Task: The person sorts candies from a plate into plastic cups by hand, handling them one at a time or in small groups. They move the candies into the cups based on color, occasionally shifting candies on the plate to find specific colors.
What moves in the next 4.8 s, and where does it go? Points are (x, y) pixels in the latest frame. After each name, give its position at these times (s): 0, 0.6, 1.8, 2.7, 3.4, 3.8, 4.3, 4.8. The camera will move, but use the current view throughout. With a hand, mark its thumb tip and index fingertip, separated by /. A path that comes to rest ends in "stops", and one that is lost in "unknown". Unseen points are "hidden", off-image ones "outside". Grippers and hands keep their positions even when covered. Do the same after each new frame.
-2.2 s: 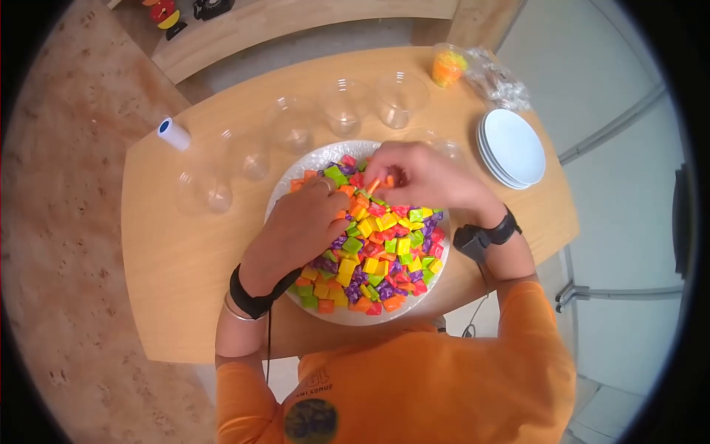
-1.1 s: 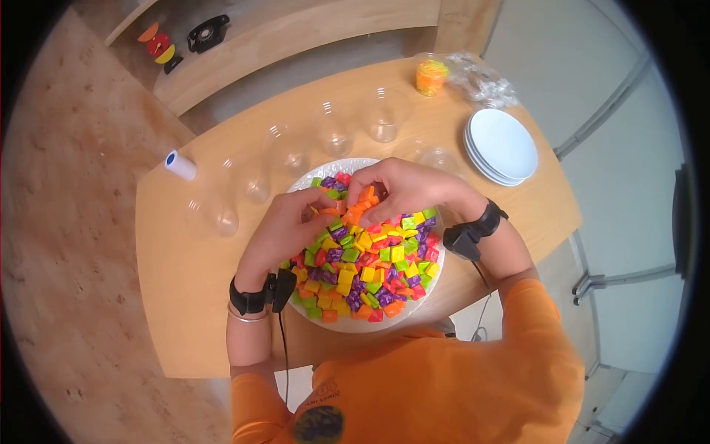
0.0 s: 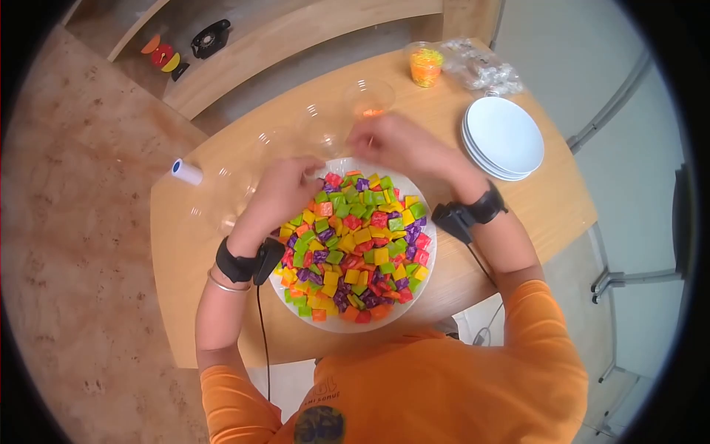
bunch of orange candies: hidden (302, 205) (310, 203) (311, 199) (320, 200) (319, 201) (341, 102) hidden
left hand: (317, 183)/(319, 165) (308, 214)/(301, 210) (313, 211)/(316, 193) (316, 215)/(325, 202) (319, 214)/(325, 207) (325, 215)/(329, 207) (348, 111)/(351, 105) (326, 154)/(329, 139)
right hand: (361, 152)/(354, 142) (344, 190)/(333, 179) (333, 214)/(325, 197) (333, 206)/(331, 197) (358, 204)/(341, 191) (351, 209)/(336, 195) (350, 214)/(334, 205) (365, 190)/(343, 184)

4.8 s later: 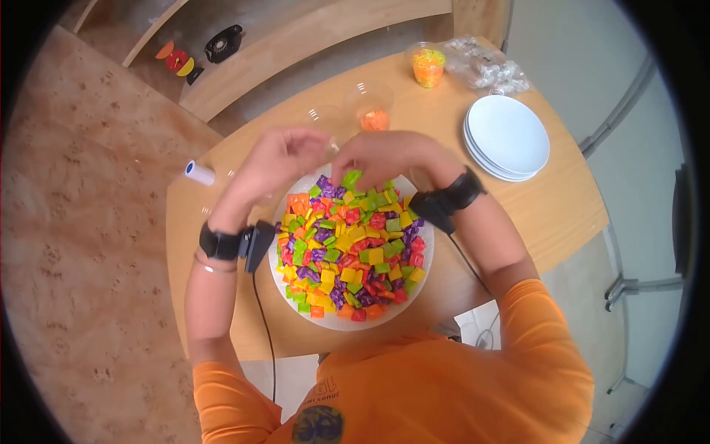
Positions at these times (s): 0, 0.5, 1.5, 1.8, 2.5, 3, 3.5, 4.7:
bunch of green candies: (352, 179) (378, 191) (370, 190) (361, 184) (326, 142) stops
small bunch of green candies: hidden hidden hidden hidden hidden hidden (371, 183) (299, 115)
left hand: (321, 156)/(326, 141) (375, 213)/(371, 187) (368, 206)/(377, 182) (357, 202)/(366, 183) (302, 147)/(301, 118) (356, 185)/(363, 158) (371, 192)/(369, 176) (285, 86)/(297, 95)
right hand: (362, 191)/(341, 185) (394, 206)/(377, 191) (384, 209)/(375, 191) (374, 203)/(366, 185) (324, 122)/(324, 98) (386, 183)/(362, 165) (397, 190)/(386, 176) (421, 218)/(410, 198)

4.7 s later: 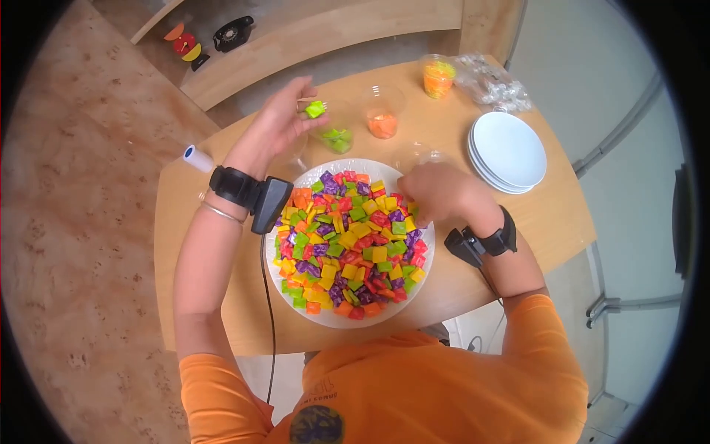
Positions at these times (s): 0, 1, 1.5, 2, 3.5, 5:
bunch of yellow candies: hidden (376, 203) (380, 203) (379, 203) (391, 198) (280, 148)
left hand: (306, 77)/(315, 89) (355, 216)/(359, 197) (366, 209)/(370, 195) (369, 215)/(371, 204) (376, 203)/(391, 186) (282, 129)/(285, 131)
right hand: (425, 220)/(415, 200) (352, 108)/(356, 100) (401, 212)/(382, 194) (395, 217)/(378, 199) (408, 212)/(405, 200) (402, 205)/(397, 196)

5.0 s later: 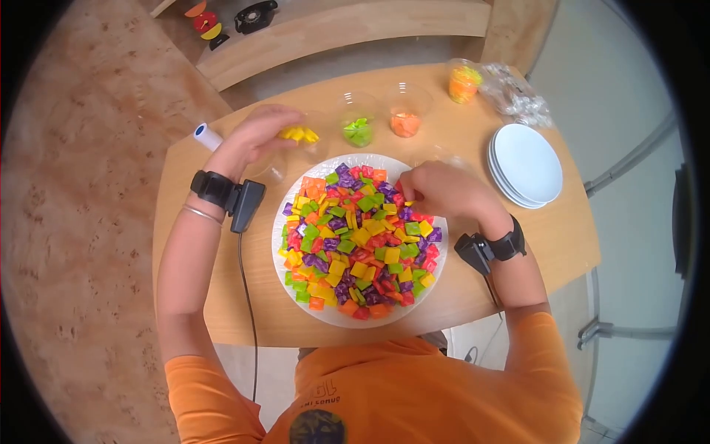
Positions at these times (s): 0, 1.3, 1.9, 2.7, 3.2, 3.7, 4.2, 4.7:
bunch of yellow candies: (298, 134) (319, 144) (319, 144) (319, 144) (319, 144) (319, 144) hidden hidden
bunch of yellow candies: hidden (399, 212) (383, 213) (382, 209) (381, 191) (352, 195) (306, 130) hidden
left hand: (304, 115)/(305, 117) (359, 244)/(376, 220) (369, 224)/(374, 210) (378, 221)/(390, 199) (371, 189)/(389, 181) (347, 159)/(364, 166) (289, 92)/(290, 104) (368, 240)/(378, 220)
right hand: (419, 207)/(415, 198) (417, 216)/(405, 203) (405, 226)/(398, 208) (395, 224)/(390, 207) (382, 203)/(380, 184) (382, 180)/(375, 158) (406, 197)/(403, 181) (431, 235)/(421, 218)

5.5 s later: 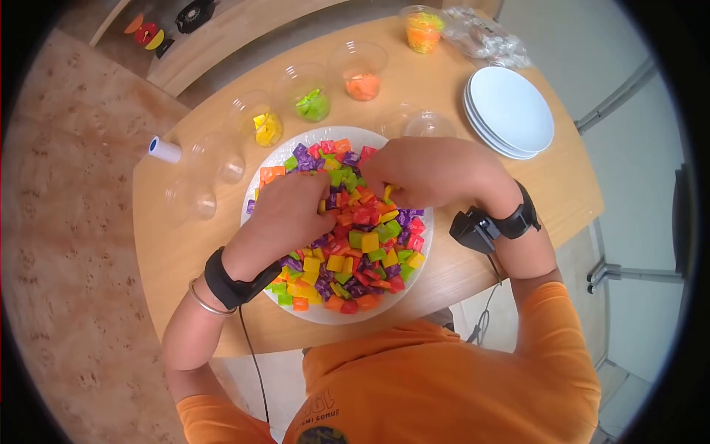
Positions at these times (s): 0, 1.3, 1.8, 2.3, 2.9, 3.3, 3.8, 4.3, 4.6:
bunch of yellow candies: (323, 205) (310, 196) (318, 236) (328, 262) (321, 246) (306, 233) (216, 165) (253, 126) hidden
bunch of yellow candies: (388, 193) hidden (374, 219) (356, 215) (334, 210) (295, 244) hidden hidden hidden
left hand: (329, 219)/(319, 200) (308, 210)/(304, 194) (310, 247)/(309, 225) (315, 269)/(321, 254) (289, 233)/(321, 226) (278, 216)/(304, 205) (191, 149)/(211, 145) (188, 93)/(200, 92) (254, 221)/(266, 209)
right hand: (399, 195)/(388, 190) (378, 223)/(361, 214) (384, 221)/(378, 213) (370, 248)/(354, 243) (350, 225)/(346, 208) (314, 242)/(307, 230) (365, 285)/(339, 275) (363, 281)/(345, 269) (352, 265)/(342, 252)

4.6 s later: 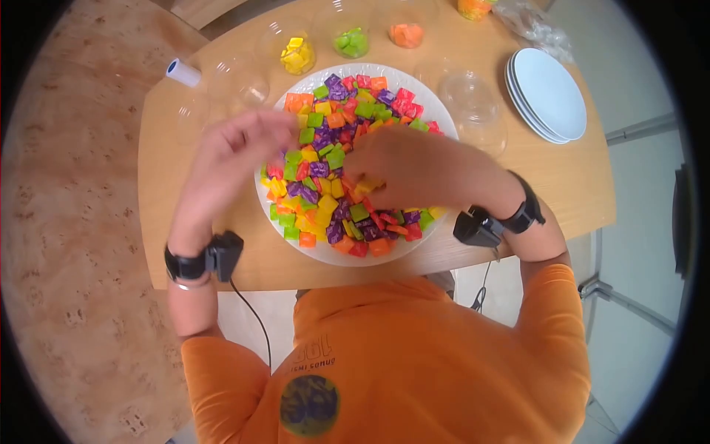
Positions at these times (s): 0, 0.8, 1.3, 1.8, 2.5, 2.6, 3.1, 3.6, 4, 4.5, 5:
bunch of yellow candies: (366, 188) (349, 160) (333, 183) (335, 184) (340, 185) (340, 202) (329, 198) (293, 47) (265, 46) hidden hidden
bunch of yellow candies: hidden (326, 212) (327, 209) (301, 199) (275, 204) (276, 203) (291, 198) (249, 75) (262, 55) hidden hidden
left hand: (279, 134)/(293, 127) (327, 229)/(326, 190) (319, 217)/(323, 192) (308, 206)/(313, 193) (291, 203)/(292, 191) (293, 204)/(294, 192) (304, 201)/(306, 193) (262, 83)/(268, 72) (248, 39)/(256, 32) (276, 187)/(286, 130) (291, 175)/(305, 143)
right hand: (375, 201)/(366, 186) (353, 173)/(349, 158) (339, 196)/(332, 179) (345, 201)/(336, 184) (338, 204)/(339, 187) (341, 218)/(339, 199) (331, 215)/(339, 196) (297, 65)/(313, 53) (294, 27)/(304, 19) (357, 182)/(344, 131) (336, 158)/(318, 137)

